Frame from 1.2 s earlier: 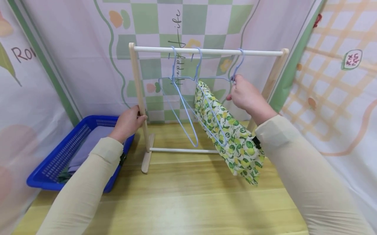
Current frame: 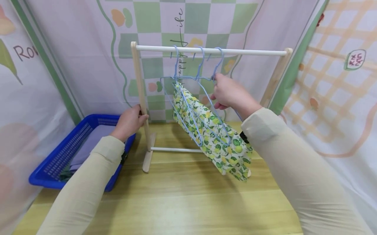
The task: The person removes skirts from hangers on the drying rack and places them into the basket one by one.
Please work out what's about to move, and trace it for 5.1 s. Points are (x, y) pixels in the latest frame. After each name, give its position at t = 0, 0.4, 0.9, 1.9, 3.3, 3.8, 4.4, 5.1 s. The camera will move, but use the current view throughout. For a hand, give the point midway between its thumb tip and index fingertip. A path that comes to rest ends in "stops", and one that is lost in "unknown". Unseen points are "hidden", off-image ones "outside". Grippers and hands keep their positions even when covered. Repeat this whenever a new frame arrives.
lemon-print skirt: (212, 132) (207, 132) (204, 131) (200, 130) (196, 132) (195, 131) (193, 133) (187, 136)
light blue wire hanger: (217, 104) (213, 105) (211, 105) (209, 104) (207, 104) (205, 104) stops
left hand: (154, 116) (154, 115) (154, 115) (151, 112) (186, 131) (187, 133) (186, 129) (175, 127)
right hand: (223, 80) (217, 81) (214, 82) (213, 82) (210, 82) (208, 83) (205, 83) (199, 80)

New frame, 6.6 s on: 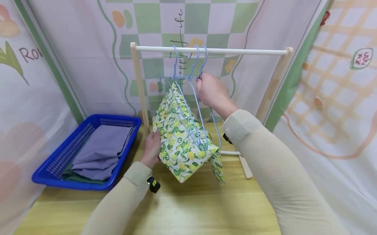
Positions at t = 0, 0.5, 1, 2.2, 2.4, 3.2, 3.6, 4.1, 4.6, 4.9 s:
lemon-print skirt: (183, 136) (181, 137) (179, 139) (180, 139) (180, 141) (181, 145) (175, 162) (171, 162) stops
left hand: (167, 131) (164, 136) (160, 139) (151, 145) (150, 145) (149, 144) (147, 138) (151, 127) (160, 130) (161, 131)

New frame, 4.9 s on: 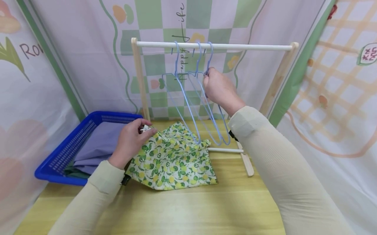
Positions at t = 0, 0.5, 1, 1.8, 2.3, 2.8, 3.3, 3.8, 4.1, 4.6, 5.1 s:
lemon-print skirt: (172, 159) (171, 158) (168, 155) (162, 152) (153, 148) (148, 147) (139, 150) (141, 133) (139, 130) (125, 126) (124, 113)
left hand: (162, 128) (161, 130) (160, 130) (155, 118) (147, 109) (152, 100) (153, 103) (147, 87) (145, 77) (130, 70) (117, 59)

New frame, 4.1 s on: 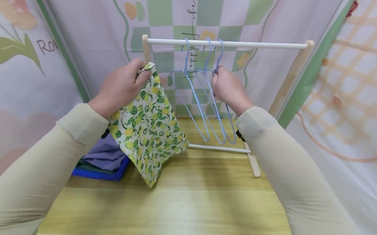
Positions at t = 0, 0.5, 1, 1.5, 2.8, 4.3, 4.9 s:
lemon-print skirt: (147, 127) (134, 122) (133, 110) (132, 107) (122, 121) (111, 119) (100, 122)
left hand: (155, 74) (140, 67) (128, 56) (125, 58) (111, 71) (87, 78) (68, 81)

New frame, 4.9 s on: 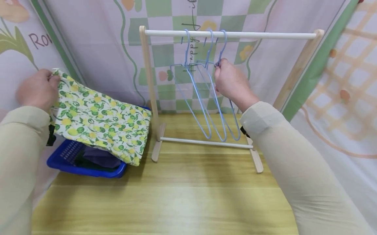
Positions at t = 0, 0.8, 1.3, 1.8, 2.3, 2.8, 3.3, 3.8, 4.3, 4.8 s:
lemon-print skirt: (99, 119) (92, 121) (103, 125) (113, 129) (121, 132) (112, 128) (109, 130) stops
left hand: (64, 77) (68, 77) (95, 82) (121, 96) (136, 111) (143, 125) (138, 134) (139, 138) (138, 143) (138, 141)

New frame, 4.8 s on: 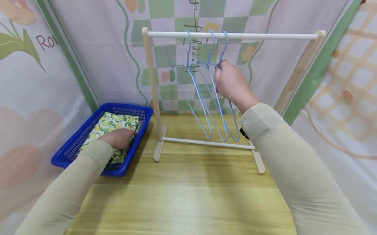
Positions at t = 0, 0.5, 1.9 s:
lemon-print skirt: (112, 130) (112, 130) (103, 133)
left hand: (140, 142) (141, 140) (152, 116)

